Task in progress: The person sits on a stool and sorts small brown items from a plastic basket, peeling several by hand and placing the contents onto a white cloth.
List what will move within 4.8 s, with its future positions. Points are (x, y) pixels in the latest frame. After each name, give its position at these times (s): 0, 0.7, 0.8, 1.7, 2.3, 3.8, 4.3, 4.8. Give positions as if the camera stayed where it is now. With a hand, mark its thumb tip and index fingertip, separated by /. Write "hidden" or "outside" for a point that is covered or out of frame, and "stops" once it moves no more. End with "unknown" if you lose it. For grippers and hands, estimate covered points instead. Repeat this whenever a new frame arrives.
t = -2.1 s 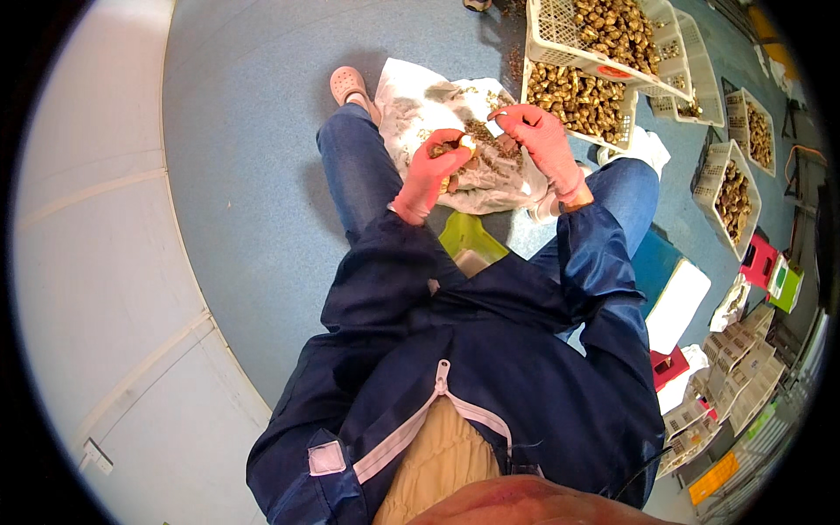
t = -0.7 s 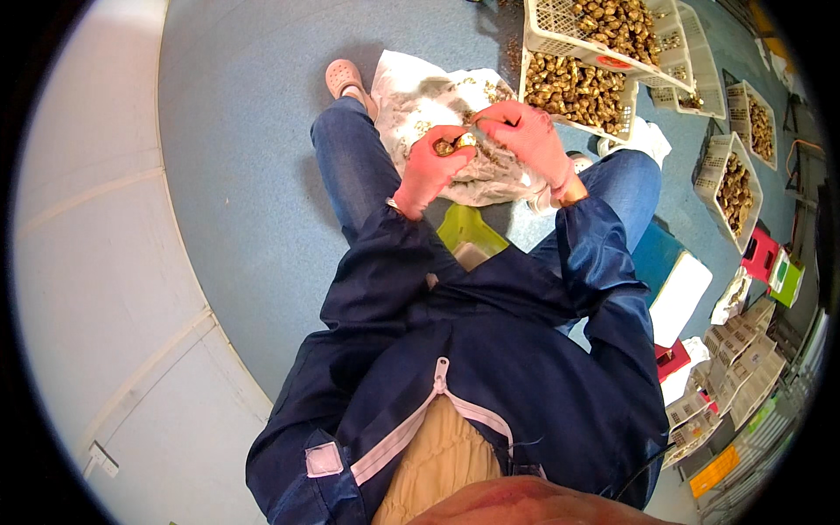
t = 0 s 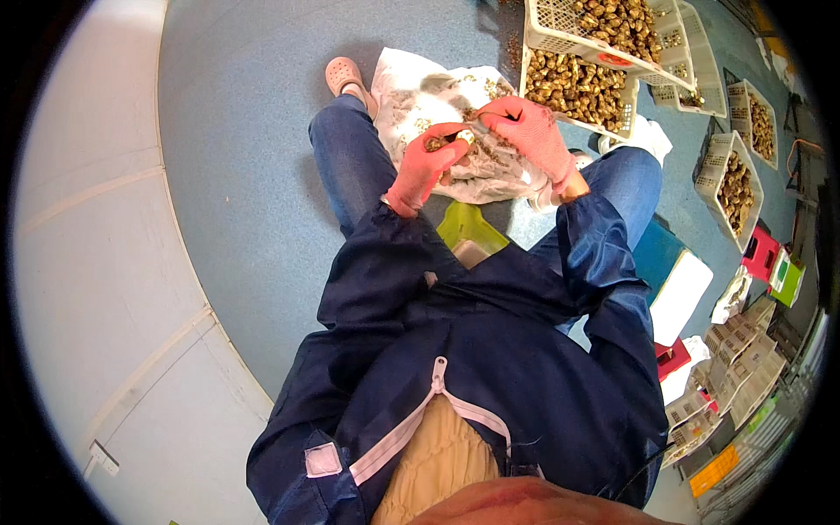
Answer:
left hand: (463, 142)/(466, 130) (464, 147)/(462, 132) (464, 147)/(462, 132) (465, 153)/(461, 137) (458, 139)/(464, 129) (444, 132)/(460, 124) (437, 130)/(458, 124) (430, 128)/(454, 127)

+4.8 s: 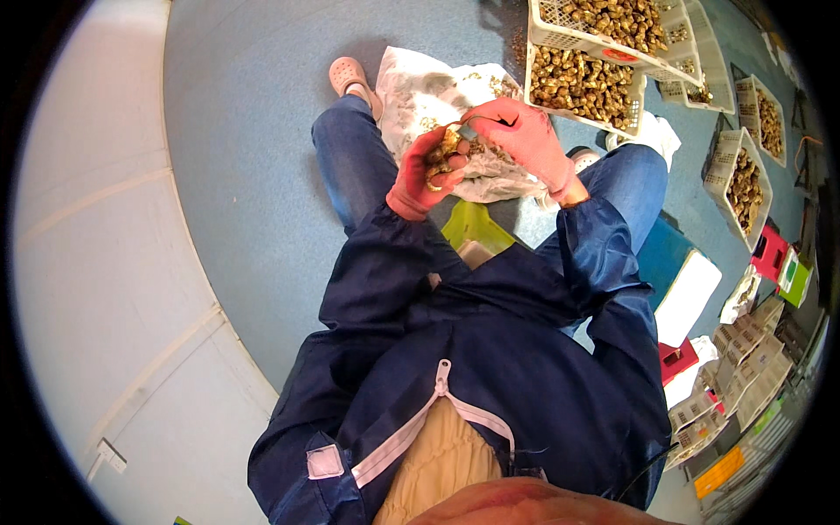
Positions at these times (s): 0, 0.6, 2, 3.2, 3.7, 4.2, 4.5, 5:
small metal peeling blade: (466, 130) (481, 121) (479, 125) (461, 144) (714, 61) (582, 83) (485, 138) (476, 150)
small brown tuber: (450, 136) (459, 134) (462, 136) (463, 150) (712, 74) hidden hidden hidden
handful of brown tubers: (437, 163) (444, 166) hidden (441, 166) (451, 151) (464, 149) (462, 155) (461, 164)
left hand: (432, 129)/(456, 128) (451, 134)/(459, 120) (463, 144)/(464, 129) (453, 138)/(467, 117) (431, 110)/(464, 127) (436, 106)/(484, 118) (441, 114)/(482, 119) (445, 116)/(475, 122)
right hand: (481, 124)/(472, 117) (495, 118)/(487, 113) (491, 128)/(487, 121) (477, 136)/(465, 132) (723, 62)/(713, 56) (605, 80)/(588, 79) (500, 133)/(490, 129) (492, 140)/(482, 140)

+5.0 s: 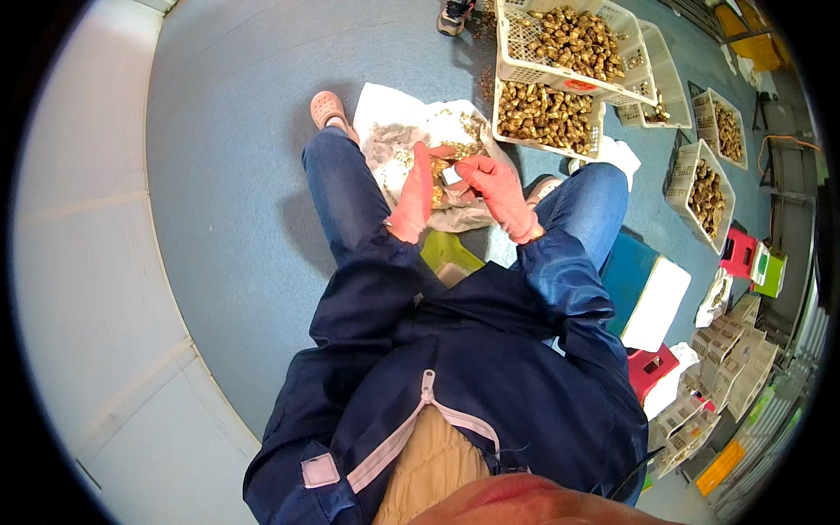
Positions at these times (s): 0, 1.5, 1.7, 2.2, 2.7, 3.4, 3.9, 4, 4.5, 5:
small metal peeling blade: (451, 175) (450, 166) (454, 161) (450, 156) (446, 164) (454, 159) (449, 159) (443, 166) (448, 162) (454, 161)
left hand: (423, 144)/(450, 151) (451, 184)/(446, 161) (450, 185)/(445, 160) (449, 189)/(441, 165) (445, 192)/(436, 165) (444, 190)/(436, 165) (441, 190)/(433, 166) (440, 190)/(433, 167) (444, 188)/(434, 163) (441, 173)/(438, 154)

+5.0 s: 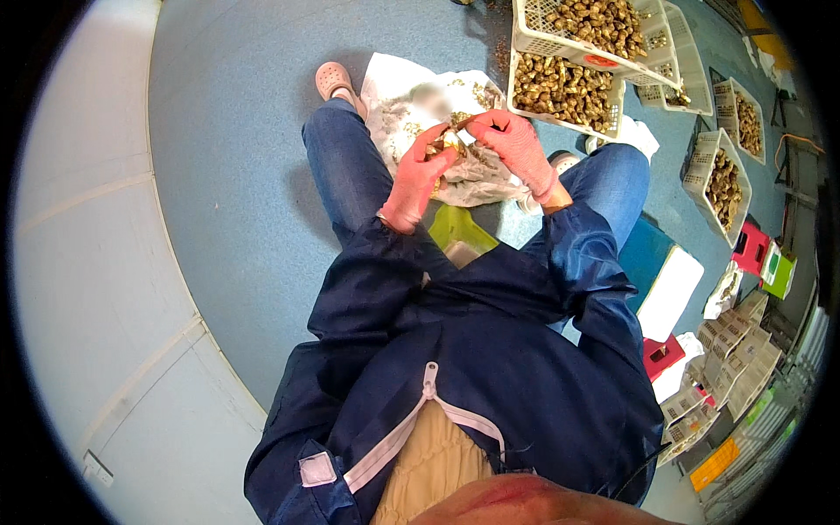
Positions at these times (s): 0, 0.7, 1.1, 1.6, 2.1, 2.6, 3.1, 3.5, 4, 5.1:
small metal peeling blade: (466, 135) (457, 144) (454, 149) (447, 150) (458, 135) (461, 132) (459, 134) (450, 151) (461, 141) (448, 152)
small brown tuber: (449, 142) (444, 156) (442, 159) (441, 160) (443, 157) (444, 157) (442, 156) (437, 156) (443, 151) (435, 159)
left hand: (452, 148)/(449, 127) (456, 169)/(449, 145) (453, 168)/(442, 144) (453, 169)/(446, 147) (453, 171)/(445, 148) (455, 171)/(451, 147) (451, 167)/(443, 141) (445, 161)/(435, 138) (454, 161)/(446, 147) (450, 168)/(441, 155)
right hand: (473, 128)/(470, 130) (471, 145)/(466, 143) (463, 150)/(460, 145) (458, 154)/(456, 148) (469, 141)/(467, 138) (473, 137)/(473, 135) (466, 139)/(468, 136) (459, 148)/(458, 142) (468, 137)/(467, 134) (458, 151)/(455, 143)

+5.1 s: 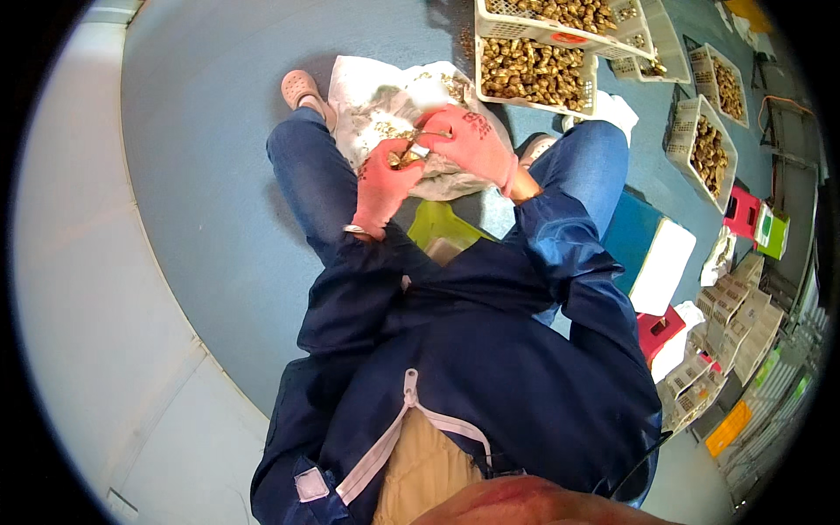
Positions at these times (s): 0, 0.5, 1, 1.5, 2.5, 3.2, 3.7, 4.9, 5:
small metal peeling blade: (419, 150) (416, 147) (418, 145) (421, 145) (418, 146) (422, 142) (418, 138) (427, 120) (426, 121)
left hand: (423, 165)/(413, 153) (422, 161)/(414, 149) (416, 158)/(403, 143) (413, 159)/(404, 138) (411, 158)/(406, 134) (411, 158)/(409, 133) (410, 159)/(408, 130) (416, 156)/(406, 137) (416, 157)/(407, 138)
right hand: (428, 147)/(425, 139) (429, 149)/(427, 145) (429, 148)/(428, 143) (431, 144)/(430, 138) (427, 147)/(430, 141) (429, 138)/(431, 134) (429, 131)/(430, 130) (436, 129)/(438, 123) (435, 129)/(436, 125)

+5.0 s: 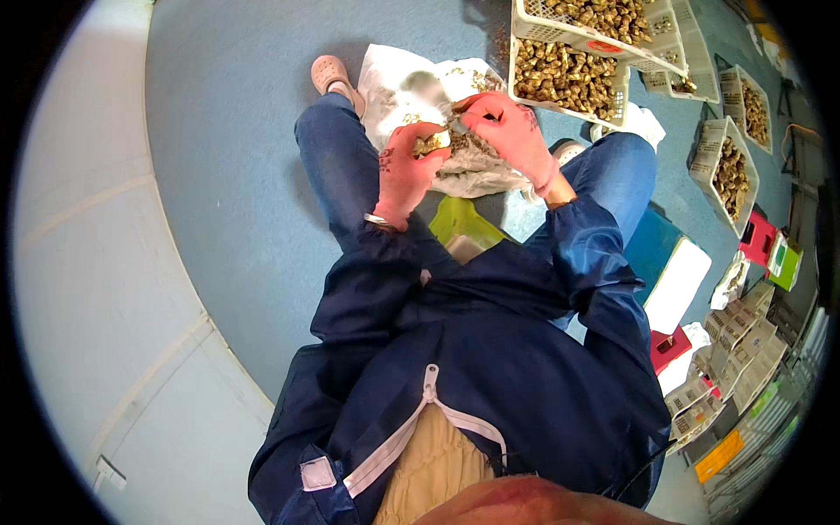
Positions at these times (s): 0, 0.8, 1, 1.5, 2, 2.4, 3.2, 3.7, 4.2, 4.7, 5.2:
small metal peeling blade: (457, 117) (459, 124) (458, 122) (460, 133) (454, 138) (460, 115) (478, 129) (459, 134) (728, 45) (586, 81) (470, 130)
small brown tuber: (436, 142) (440, 144) (440, 144) (440, 145) (437, 148) (435, 146) (445, 144) (481, 148) (721, 63) hidden hidden
handful of brown tubers: hidden hidden hidden hidden hidden hidden (426, 170) (444, 179) (444, 157) (453, 136) (445, 154)
left hand: (444, 152)/(435, 132) (446, 156)/(441, 135) (447, 158)/(442, 137) (452, 156)/(448, 135) (447, 157)/(440, 135) (444, 154)/(436, 130) (429, 137)/(446, 135) (456, 149)/(466, 151) (442, 131)/(464, 124) (446, 125)/(457, 101) (453, 151)/(461, 124)
right hand: (465, 126)/(466, 122) (469, 130)/(467, 126) (469, 129)/(468, 126) (473, 127)/(471, 126) (467, 133)/(467, 128) (472, 120)/(471, 115) (489, 116)/(478, 122) (473, 125)/(461, 129) (737, 63)/(723, 49) (600, 78)/(584, 77) (483, 132)/(479, 125)

